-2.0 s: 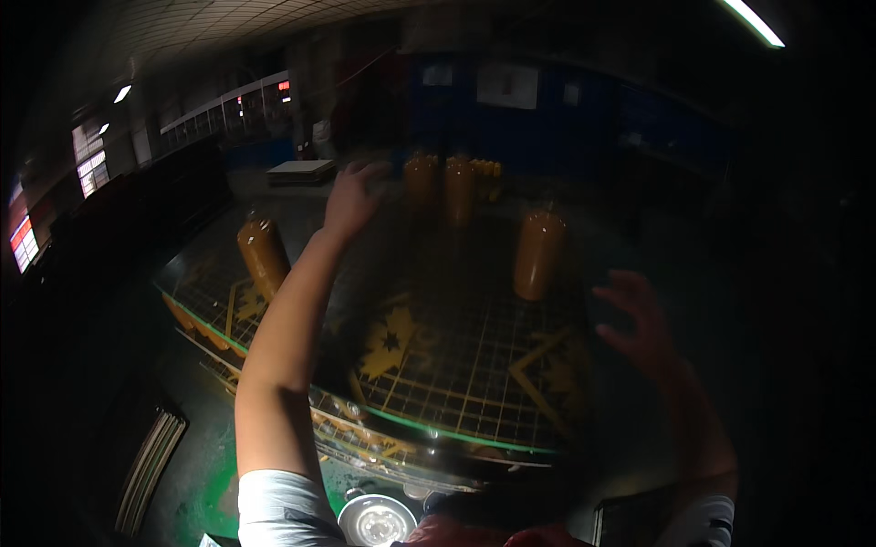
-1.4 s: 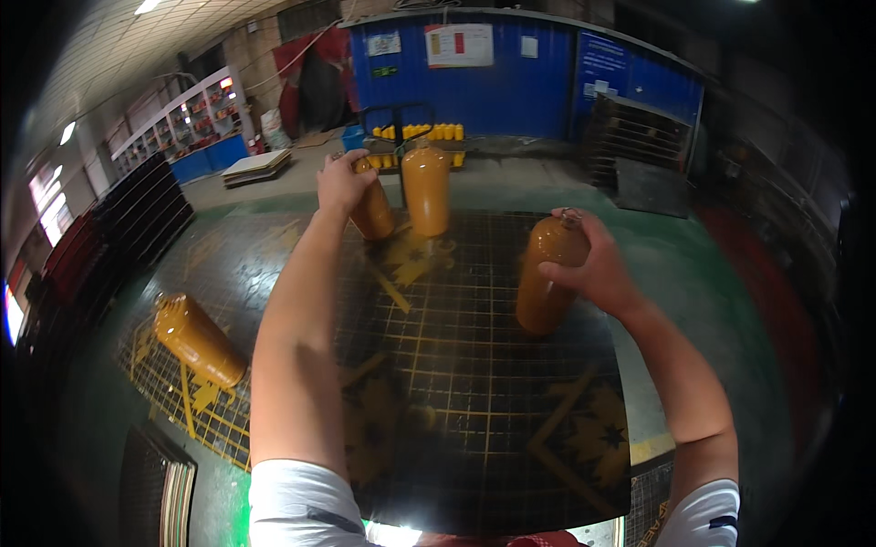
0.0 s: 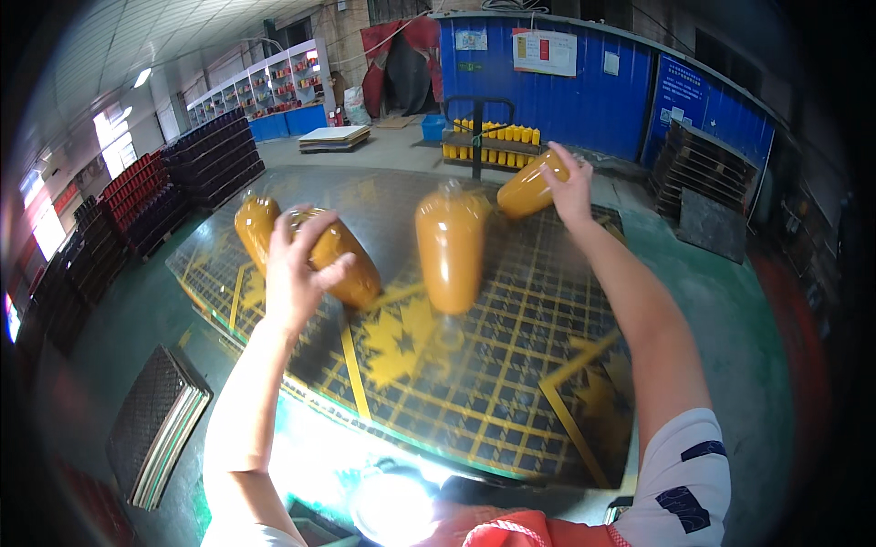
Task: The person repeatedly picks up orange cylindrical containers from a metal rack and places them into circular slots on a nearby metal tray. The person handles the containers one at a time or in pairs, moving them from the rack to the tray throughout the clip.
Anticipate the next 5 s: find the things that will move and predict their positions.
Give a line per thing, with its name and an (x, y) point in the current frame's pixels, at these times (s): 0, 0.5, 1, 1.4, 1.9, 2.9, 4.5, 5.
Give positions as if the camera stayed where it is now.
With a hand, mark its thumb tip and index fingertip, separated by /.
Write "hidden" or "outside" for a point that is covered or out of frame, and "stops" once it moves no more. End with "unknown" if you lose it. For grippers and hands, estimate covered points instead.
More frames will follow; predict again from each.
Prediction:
orange bottle: (259, 231) (259, 231) (259, 231) (259, 231) (259, 231) hidden (279, 247) (349, 282)
orange bottle: (337, 260) outside (301, 533) (274, 527) outside hidden hidden hidden
orange bottle: (532, 186) (649, 423) outside (281, 530) outside hidden hidden hidden
left hand: (350, 260)/(331, 217) (236, 532)/(214, 494) (290, 518)/(310, 504) (286, 515)/(305, 502) outside/(327, 544) unknown
right hand: (542, 171)/(552, 144) (713, 340)/(683, 291) (383, 482)/(342, 481) (348, 480)/(314, 486) (396, 525)/(365, 528) outside (712, 484)/(711, 477) (663, 476)/(667, 467)

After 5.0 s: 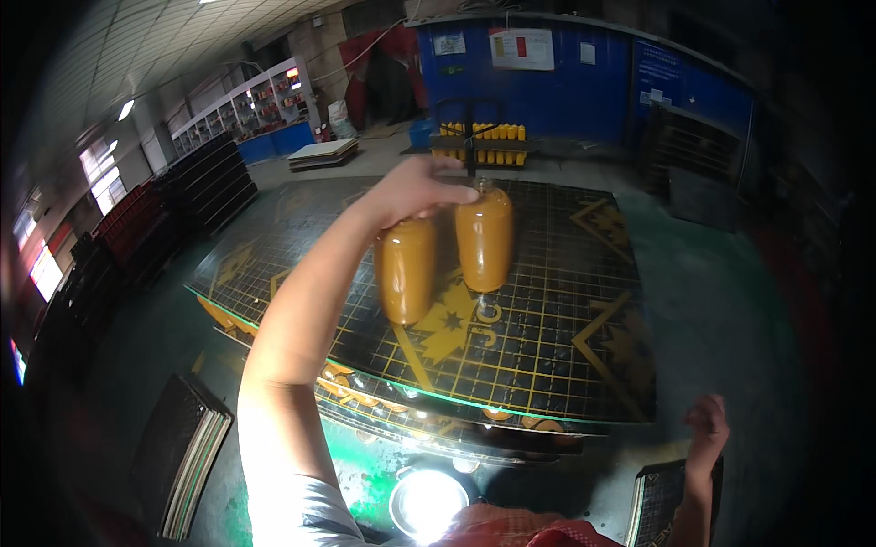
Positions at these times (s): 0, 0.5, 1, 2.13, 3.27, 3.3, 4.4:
orange bottle: (407, 269) (439, 322) hidden outside hidden hidden hidden
orange bottle: (485, 239) (505, 266) outside (558, 500) hidden hidden hidden
black board with yellow grid pattern: (445, 280) (445, 280) (445, 280) (445, 280) (445, 280) (684, 191) (648, 229)
left hand: (472, 199)/(460, 172) (525, 267)/(508, 236) outside outside/(558, 543) (682, 200)/(670, 206) (679, 188)/(671, 197) (677, 182)/(644, 172)
right hand: (694, 414)/(696, 405) (672, 468)/(673, 461) outside (583, 520)/(607, 483) (807, 293)/(800, 298) (805, 286)/(798, 293) (792, 272)/(788, 281)

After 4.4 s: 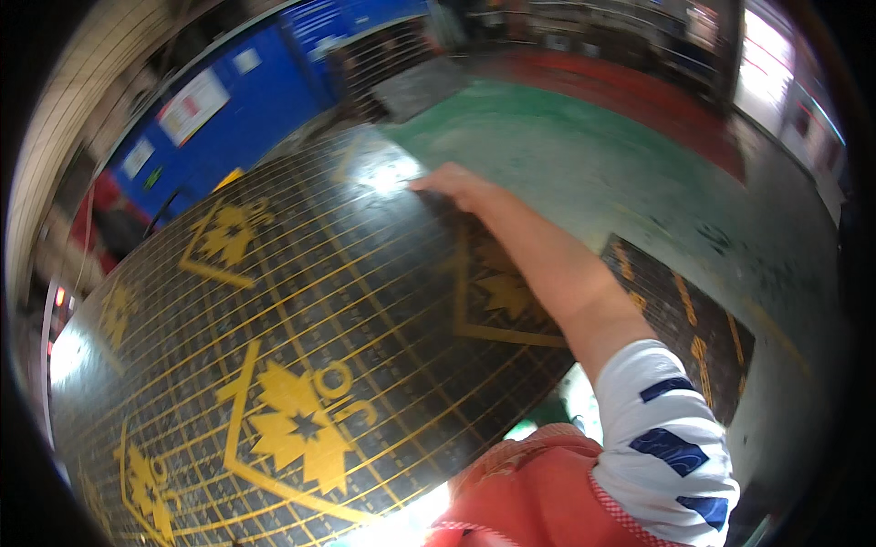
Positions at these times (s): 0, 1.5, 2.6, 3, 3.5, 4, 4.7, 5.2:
black board with yellow grid pattern: (281, 342) (692, 285) (655, 315) (656, 319) (661, 320) (654, 322) (654, 322) hidden
left hand: (235, 537)/(223, 525) (670, 309)/(665, 307) (637, 362)/(634, 369) (629, 368)/(625, 375) (641, 368)/(632, 374) (647, 399)/(643, 396) (588, 543)/(577, 542) outside
right hand: (408, 188)/(418, 187) (768, 304)/(772, 313) (705, 377)/(695, 380) (702, 380)/(692, 385) (703, 381)/(693, 386) (724, 385)/(722, 389) (684, 383)/(677, 380) outside

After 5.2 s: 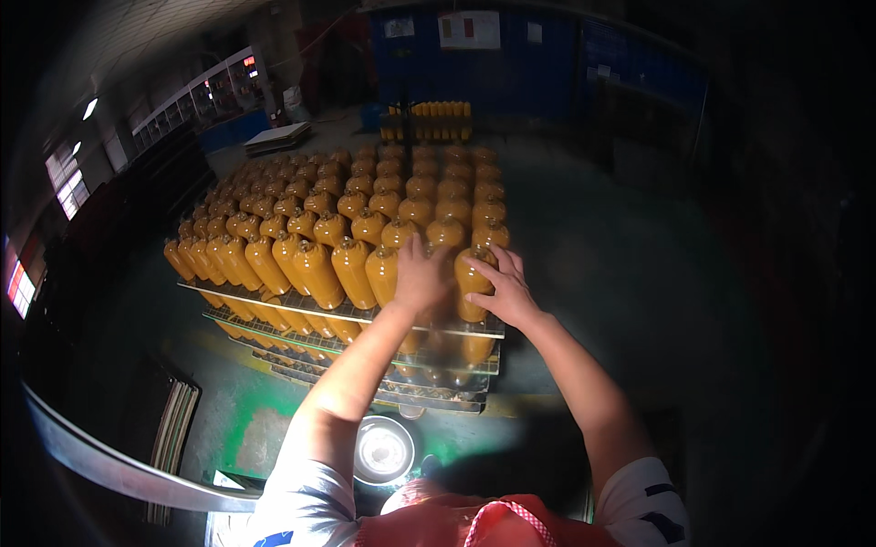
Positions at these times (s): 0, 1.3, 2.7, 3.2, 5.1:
orange bottle: (434, 283) (334, 446) outside hidden hidden
orange bottle: (475, 283) (395, 401) (376, 509) outside hidden
left hand: (448, 281)/(447, 242) (320, 444)/(330, 433) unknown
right hand: (472, 299)/(468, 260) (382, 386)/(368, 393) (353, 533)/(339, 535) outside (489, 342)/(483, 323)

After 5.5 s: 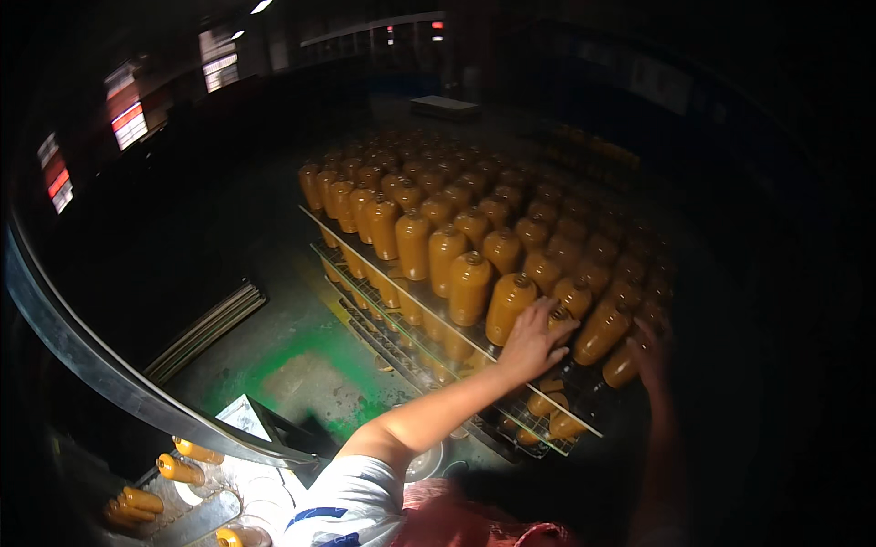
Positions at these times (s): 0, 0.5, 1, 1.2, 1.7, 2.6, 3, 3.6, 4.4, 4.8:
orange bottle: (556, 331) (542, 370) (397, 445) (377, 431) (342, 419) (153, 488) (140, 467) hidden hidden hidden
orange bottle: (626, 361) (663, 382) (494, 452) (456, 432) (420, 429) (296, 542) (172, 446) hidden hidden hidden
orange bottle: (511, 308) (511, 308) (511, 308) (511, 308) (511, 308) (511, 308) (511, 308) (511, 308) (515, 337) (393, 420)
orange bottle: hidden (608, 330) (608, 330) (608, 330) (608, 330) (608, 330) (608, 330) (608, 330) (624, 356) (483, 429)
left hand: (564, 351)/(577, 322) (555, 395)/(564, 374) (358, 422)/(375, 415) (365, 417)/(382, 418) (345, 414)/(365, 413) (151, 476)/(142, 468) (151, 469)/(141, 459) (311, 492)/(317, 482) (515, 335)/(513, 311) (371, 396)/(390, 394)
right hand: (629, 344)/(639, 318) (683, 376)/(692, 359) (537, 428)/(519, 416) (473, 420)/(446, 419) (428, 418)/(399, 414) (315, 523)/(312, 507) (179, 450)/(171, 437) (448, 442)/(442, 428) (643, 352)/(656, 330) (493, 398)/(474, 399)

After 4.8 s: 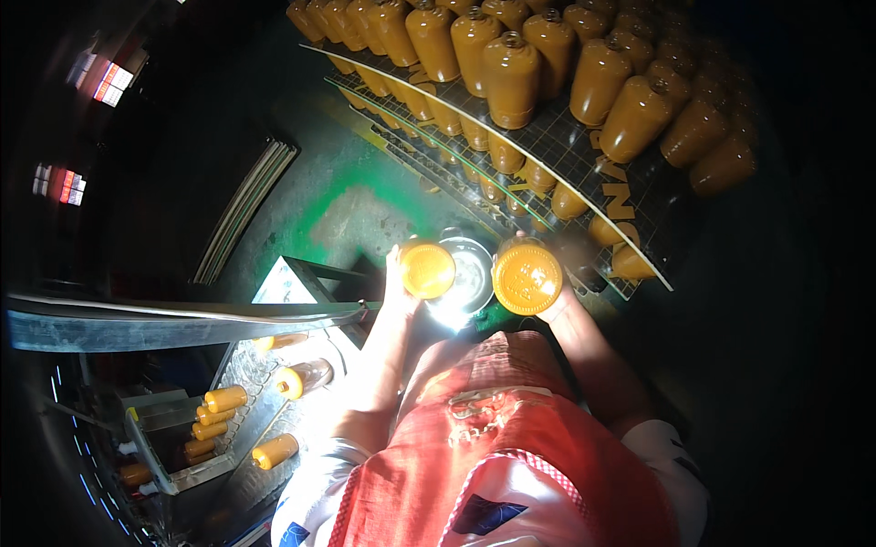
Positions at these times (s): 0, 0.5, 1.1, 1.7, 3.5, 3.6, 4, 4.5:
orange bottle: (426, 269) (399, 285) (284, 431) (236, 381) hidden hidden hidden hidden
orange bottle: (527, 276) (480, 279) (469, 367) (293, 340) hidden hidden hidden hidden
orange bottle: (639, 116) (639, 116) hidden hidden (635, 126) (631, 130) (480, 252) (391, 262)
orange bottle: (723, 164) hidden hidden hidden (717, 161) (722, 169) (616, 259) (460, 244)
left hand: (395, 246)/(416, 239) (380, 285)/(404, 276) (237, 453)/(237, 441) (227, 399)/(218, 395) (654, 136)/(669, 117) (650, 138)/(664, 121) (436, 213)/(448, 194) (382, 263)/(403, 257)
right hand: (537, 237)/(514, 239) (463, 270)/(434, 280) (430, 375)/(405, 382) (261, 360)/(247, 349) (729, 155)/(742, 137) (737, 168)/(751, 153) (682, 248)/(664, 223) (474, 241)/(441, 249)

